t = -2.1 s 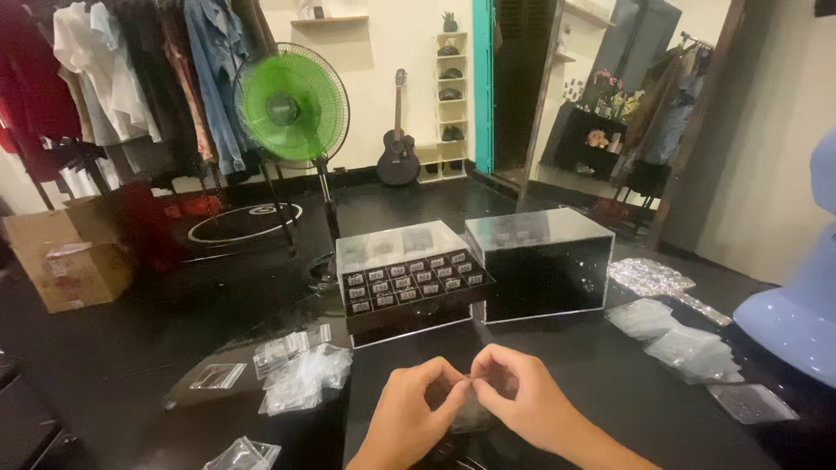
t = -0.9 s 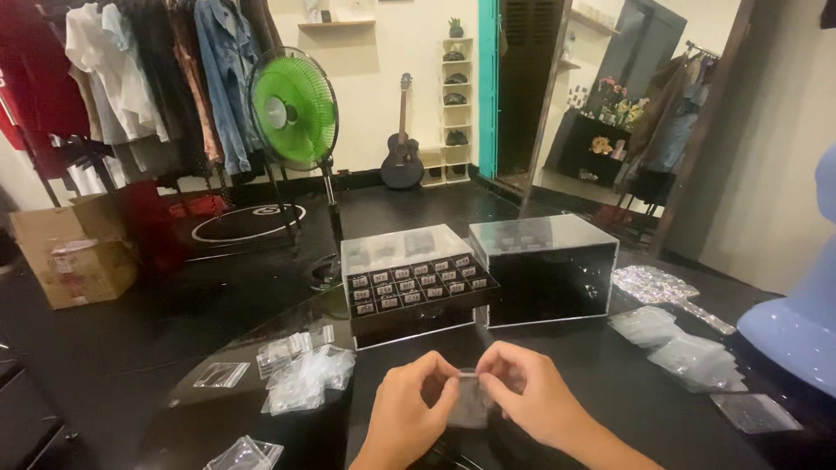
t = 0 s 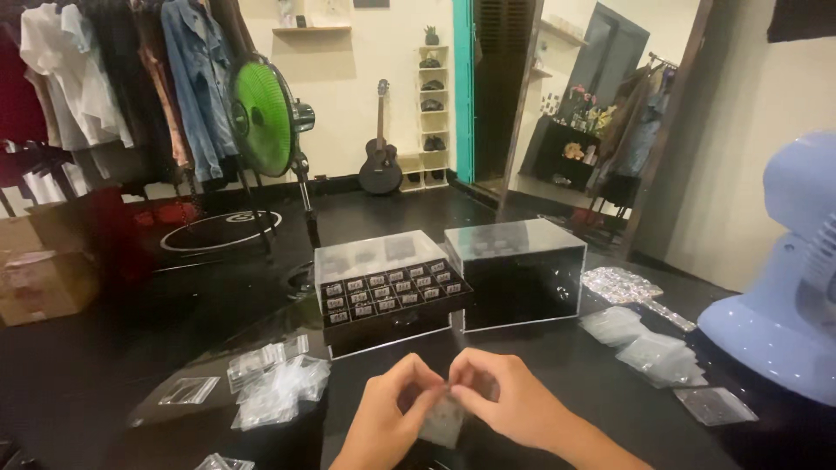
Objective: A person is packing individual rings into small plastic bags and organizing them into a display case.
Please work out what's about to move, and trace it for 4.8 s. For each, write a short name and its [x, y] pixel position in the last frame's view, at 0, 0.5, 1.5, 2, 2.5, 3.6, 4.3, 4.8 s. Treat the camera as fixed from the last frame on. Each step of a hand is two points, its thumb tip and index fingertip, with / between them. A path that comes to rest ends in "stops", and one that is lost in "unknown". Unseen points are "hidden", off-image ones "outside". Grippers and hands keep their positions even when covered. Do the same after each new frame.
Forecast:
small clear zip bag: [443, 418] [464, 388] hidden hidden hidden hidden hidden hidden
small clear zip bag: hidden hidden hidden hidden hidden [439, 417] [452, 428] [449, 413]
left hand: [438, 389]/[439, 395] [449, 397]/[453, 388] [384, 369]/[358, 402] [276, 394]/[275, 383] [252, 372]/[251, 396] [430, 396]/[445, 405] [444, 422]/[454, 425] [471, 446]/[458, 393]
right hand: [451, 392]/[456, 394] [472, 366]/[481, 372] [572, 300]/[581, 318] [501, 374]/[516, 385] [497, 377]/[510, 389] [454, 403]/[447, 420] [457, 415]/[472, 415] [461, 408]/[466, 417]

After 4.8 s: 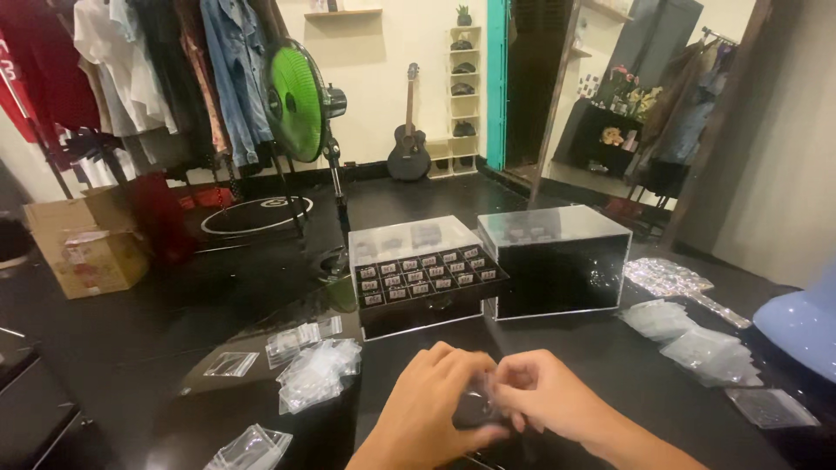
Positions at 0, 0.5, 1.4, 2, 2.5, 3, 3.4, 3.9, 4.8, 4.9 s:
small clear zip bag: [481, 398] [470, 377] [461, 376] stops
left hand: [504, 432]/[491, 379] [482, 385]/[474, 364] [473, 387]/[467, 365] [471, 387]/[465, 367] [470, 387]/[466, 368] [472, 387]/[466, 371] stops
right hand: [493, 394]/[498, 403] [468, 279]/[469, 281] [443, 272]/[438, 276] [438, 270]/[447, 279] [439, 273]/[459, 283] [437, 274]/[444, 279] [436, 278]/[451, 283] [444, 274]/[453, 283] [446, 288]/[444, 291] [448, 286]/[445, 291]

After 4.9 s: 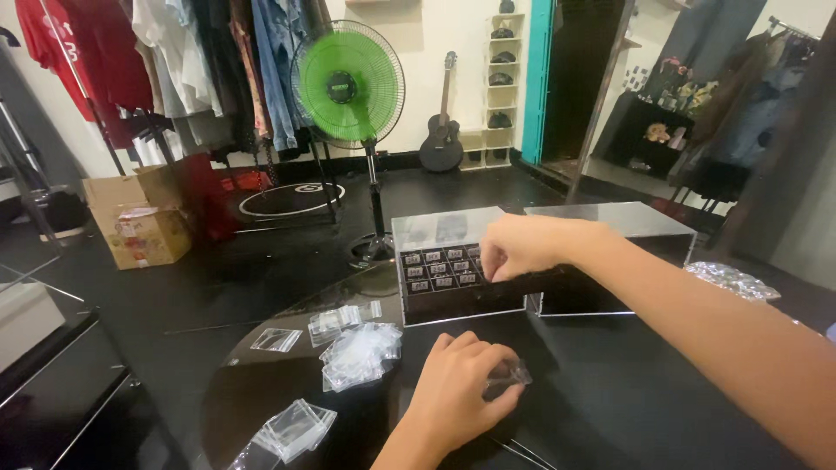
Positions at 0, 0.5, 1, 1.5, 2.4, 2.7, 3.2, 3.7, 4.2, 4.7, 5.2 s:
small clear zip bag: [508, 376] [494, 358] [507, 369] [538, 402] [532, 401] [526, 401] [531, 395] [529, 406] [694, 293] hidden hidden
tiny metal ring: hidden [499, 264] [520, 354] hidden hidden hidden hidden hidden hidden hidden hidden
left hand: [519, 386]/[513, 371] [510, 368]/[496, 346] [521, 385]/[508, 358] [525, 372]/[520, 380] [517, 378]/[516, 379] [521, 381]/[517, 379] [522, 374]/[515, 386] [524, 378]/[509, 388] [506, 369]/[503, 375] [469, 355]/[448, 383] [342, 377]/[353, 370]
right hand: [497, 279]/[494, 284] [498, 267]/[504, 268] [526, 349]/[528, 369] [541, 376]/[541, 388] [539, 376]/[541, 388] [535, 377]/[530, 386] [539, 377]/[532, 364] [534, 379]/[532, 381] [700, 285]/[709, 286] [709, 279]/[708, 289] [634, 323]/[640, 340]

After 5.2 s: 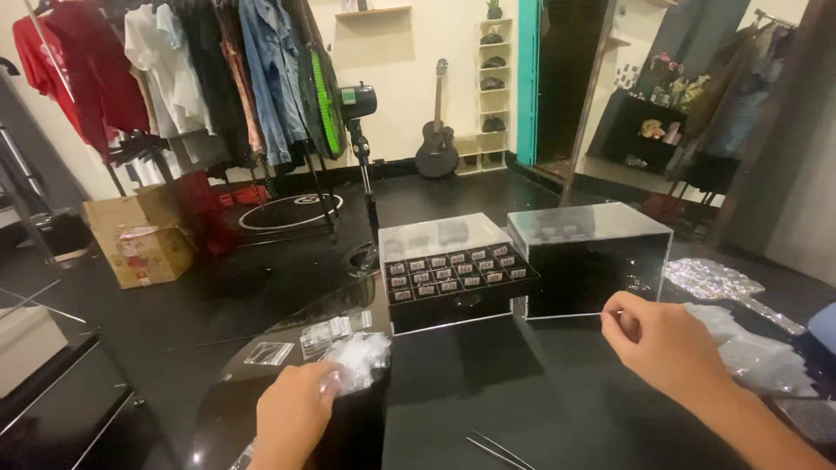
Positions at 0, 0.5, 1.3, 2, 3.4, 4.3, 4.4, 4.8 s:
small clear zip bag: hidden hidden [403, 353] [517, 365] [520, 410] stops
left hand: [333, 385]/[344, 379] [342, 369]/[337, 375] [395, 368]/[403, 363] [501, 372]/[504, 372] [505, 394]/[518, 407] [510, 398]/[532, 411] [536, 421]/[531, 418] [533, 399]/[523, 388]
right hand: [612, 321]/[618, 338] [596, 332]/[604, 346] [538, 368]/[538, 372] [534, 366]/[537, 372] [517, 405]/[520, 406] [515, 400]/[518, 409] [535, 405]/[523, 408] [535, 397]/[525, 403]

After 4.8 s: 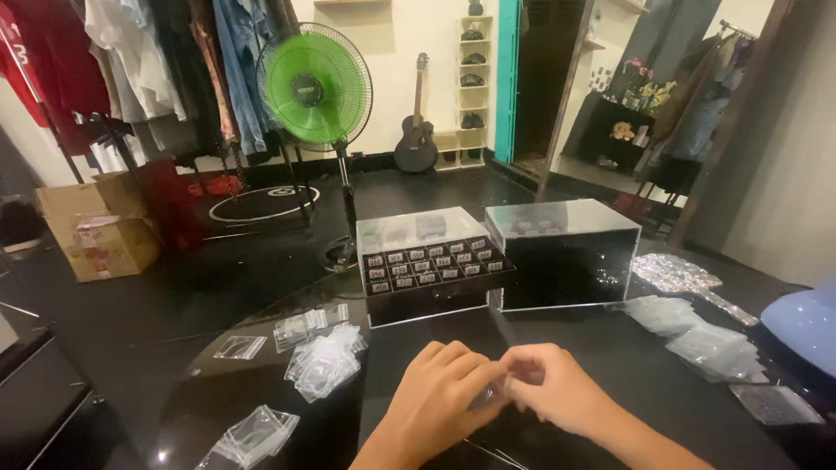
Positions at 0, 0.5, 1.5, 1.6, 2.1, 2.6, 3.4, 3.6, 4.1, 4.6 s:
small clear zip bag: [491, 394] [477, 364] [466, 365] [466, 365] [462, 356] [469, 377] [468, 374] [479, 387] [484, 396] [479, 392]
tiny metal ring: hidden hidden hidden hidden [466, 274] [483, 362] hidden hidden hidden hidden
left hand: [506, 388]/[497, 377] [488, 371]/[476, 359] [477, 369]/[467, 364] [477, 369]/[466, 362] [474, 359]/[464, 346] [488, 379]/[475, 368] [496, 389]/[473, 367] [473, 360]/[468, 363] [476, 373]/[469, 376] [473, 378]/[467, 381]
right hand: [508, 387]/[498, 393] [503, 276]/[500, 275] [453, 271]/[457, 275] [452, 269]/[455, 273] [468, 270]/[469, 275] [488, 361]/[489, 369] [488, 364]/[487, 371] [488, 364]/[492, 375] [484, 372]/[488, 377] [483, 374]/[486, 379]

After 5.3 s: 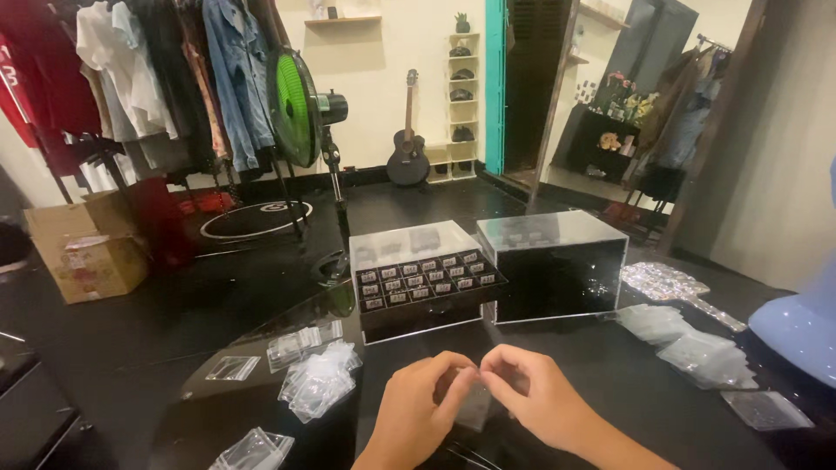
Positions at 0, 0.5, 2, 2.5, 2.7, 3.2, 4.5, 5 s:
small clear zip bag: [474, 402] [470, 399] [598, 299] hidden hidden hidden hidden hidden
small clear zip bag: hidden hidden hidden hidden hidden hidden [470, 399] [471, 423]
left hand: [472, 373]/[473, 380] [466, 371]/[474, 379] [463, 378]/[467, 352] [467, 384]/[468, 377] [409, 375]/[392, 387] [340, 379]/[314, 363] [478, 393]/[483, 398] [435, 414]/[467, 403]
right hand: [483, 375]/[486, 387] [488, 371]/[487, 383] [608, 289]/[609, 288] [643, 295]/[654, 296] [586, 313]/[591, 320] [546, 356]/[551, 360] [480, 398]/[481, 418] [475, 397]/[487, 418]

